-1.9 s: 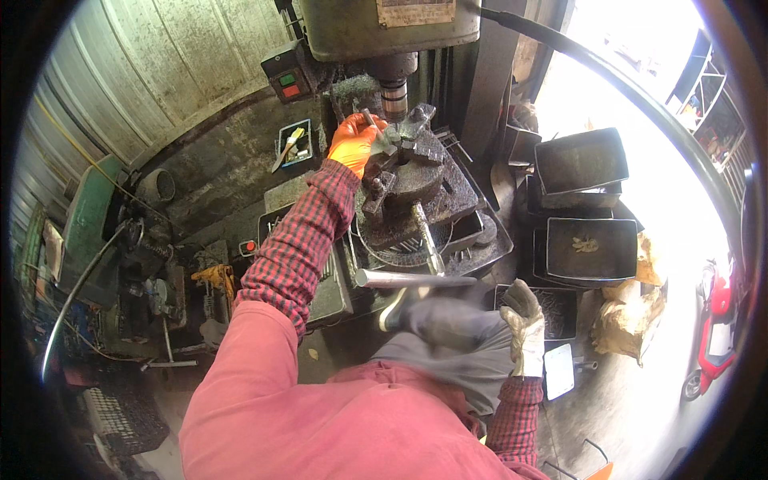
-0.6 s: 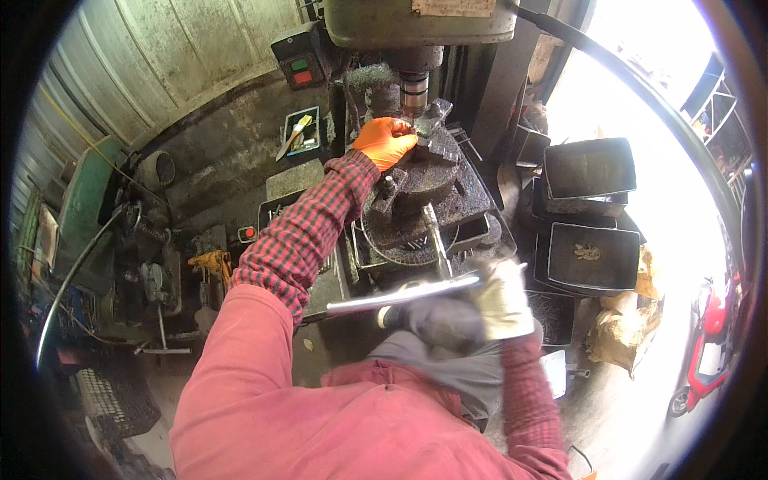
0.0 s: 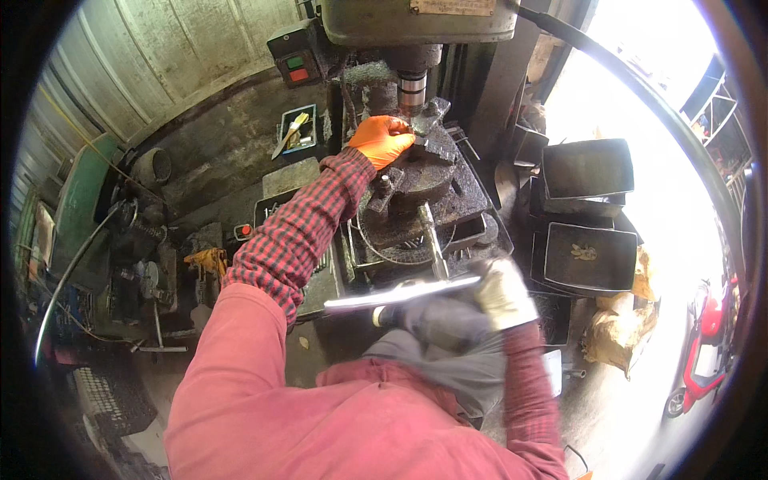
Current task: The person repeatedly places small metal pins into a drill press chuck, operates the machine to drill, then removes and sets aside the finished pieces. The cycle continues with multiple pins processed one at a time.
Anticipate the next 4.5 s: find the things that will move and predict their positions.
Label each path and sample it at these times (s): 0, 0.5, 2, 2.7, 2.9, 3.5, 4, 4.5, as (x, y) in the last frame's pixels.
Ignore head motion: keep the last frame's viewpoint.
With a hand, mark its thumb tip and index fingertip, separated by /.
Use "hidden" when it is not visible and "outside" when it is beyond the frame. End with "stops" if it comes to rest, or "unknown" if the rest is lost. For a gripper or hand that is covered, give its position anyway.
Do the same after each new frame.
long drill press feed lever: (677, 128) (677, 128) (677, 128) (677, 128) (677, 128) (677, 128) (677, 128) (687, 179)
small wooden-handled brush: (289, 134) (289, 134) (282, 131) (297, 134) (366, 137) (284, 121) (290, 134) (290, 134)
left hand: (412, 138)/(408, 135) (336, 184)/(338, 170) (270, 136)/(269, 134) (276, 143)/(279, 140) (331, 150)/(336, 143) (270, 135)/(271, 131) (282, 171)/(255, 168) (333, 279)/(320, 275)
right hand: (458, 290)/(462, 263) (507, 313)/(503, 276) (492, 235)/(514, 246) (490, 235)/(514, 245) (489, 235)/(512, 247) (490, 233)/(512, 245) (512, 223)/(521, 222) unknown

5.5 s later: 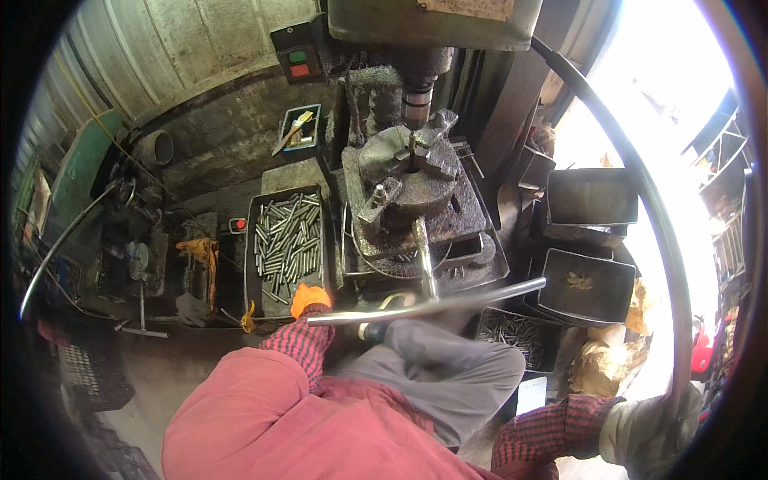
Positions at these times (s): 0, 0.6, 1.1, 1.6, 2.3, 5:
long drill press feed lever: (648, 192) (638, 198) (631, 201) (625, 203) (635, 207) (706, 211)
yellow air blow gun with metal nozzle: (247, 318) (247, 318) (247, 318) (247, 318) (247, 318) (295, 219)
left hand: (311, 288)/(306, 289) (310, 286)/(306, 291) (310, 286)/(307, 292) (309, 285)/(304, 289) (312, 286)/(308, 290) (305, 230)/(294, 204)

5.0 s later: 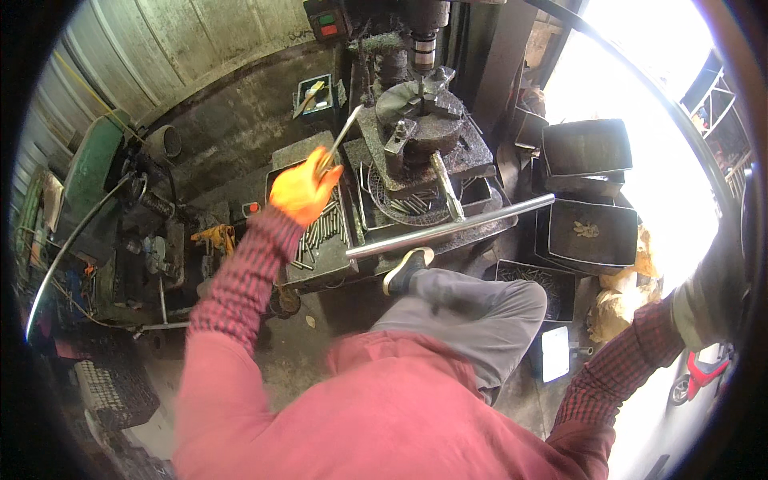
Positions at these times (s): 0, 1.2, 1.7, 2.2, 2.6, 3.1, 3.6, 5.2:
long steel T-handle chuck key: (460, 222) (460, 222) (460, 222) (457, 224) (457, 220) (440, 197) (456, 190) (458, 220)
long drill press feed lever: (676, 110) (661, 76) (657, 65) stops
yellow air blow gun with metal nozzle: (325, 162) (268, 257) (281, 285) stops
small metal pin: hidden hidden hidden hidden hidden hidden (305, 195) (413, 91)
left hand: (333, 176)/(319, 156) (283, 260)/(268, 252) (302, 307)/(287, 297) (406, 259)/(405, 247) (407, 289)/(405, 260) (312, 215)/(305, 211) (312, 209)/(305, 205) (416, 103)/(406, 96)

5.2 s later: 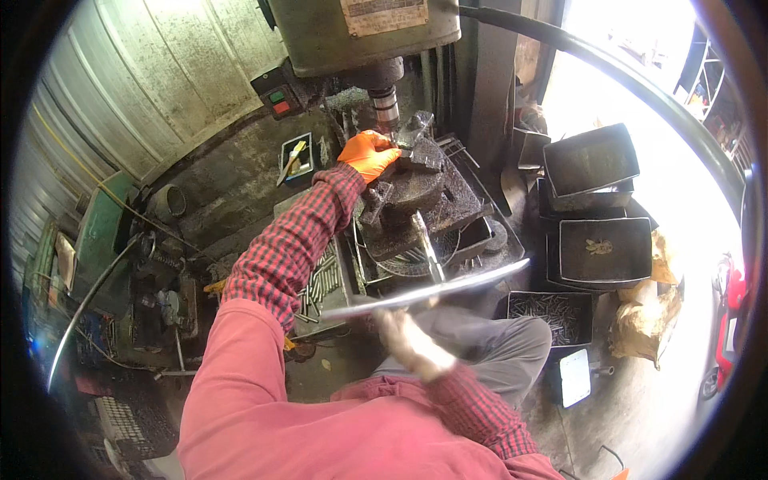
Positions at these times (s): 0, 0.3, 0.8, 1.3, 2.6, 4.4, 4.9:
left hand: (397, 155)/(387, 149) (397, 155)/(387, 149) (401, 156)/(389, 140) (364, 303)/(376, 308) (272, 177)/(274, 174) (327, 300)/(318, 300) (330, 307)/(320, 307)
right hand: (372, 312)/(377, 295) (472, 295)/(474, 251) (479, 257)/(502, 193) (498, 226)/(525, 234) (491, 240)/(513, 250) unknown

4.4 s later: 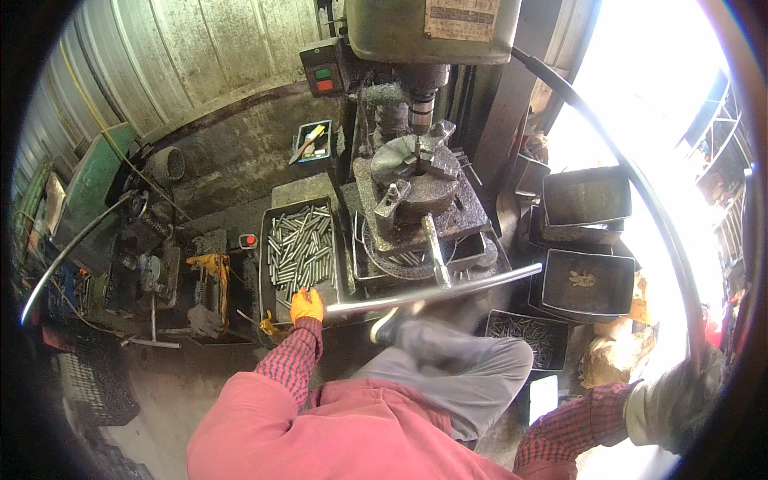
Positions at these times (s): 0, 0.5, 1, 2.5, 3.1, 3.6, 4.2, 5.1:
long drill press feed lever: hidden hidden (607, 170) (596, 181) (625, 191) (625, 187) (637, 183) (650, 165)
left hand: (314, 291)/(304, 289) (315, 298)/(305, 296) (316, 298)/(309, 301) stops

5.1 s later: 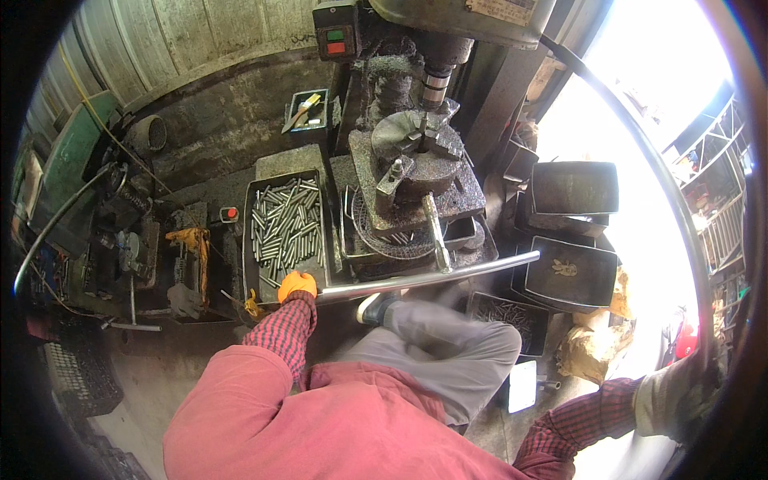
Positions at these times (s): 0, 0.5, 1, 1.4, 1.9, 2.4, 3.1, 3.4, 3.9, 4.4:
long drill press feed lever: (661, 173) (668, 169) (675, 166) stops
small metal pin: (424, 126) (424, 126) (424, 126) (424, 126) (424, 126) (424, 126) (415, 121) (409, 112) (367, 99) (406, 116)
left hand: (304, 273)/(298, 278) (305, 273)/(298, 278) (293, 261)/(284, 259) (370, 306)/(368, 271) (380, 294)/(384, 281) (374, 152)/(373, 148) (417, 129)/(410, 128) (401, 109)/(401, 107) (362, 105)/(362, 101) (403, 110)/(403, 106)

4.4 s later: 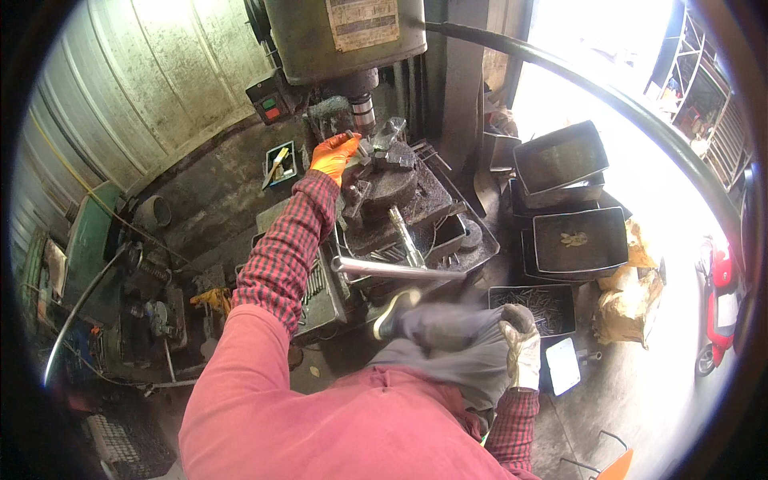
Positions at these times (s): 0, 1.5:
left hand: (356, 141)/(356, 137) (373, 157)/(371, 156)
right hand: (500, 324)/(508, 307) (359, 281)/(359, 273)

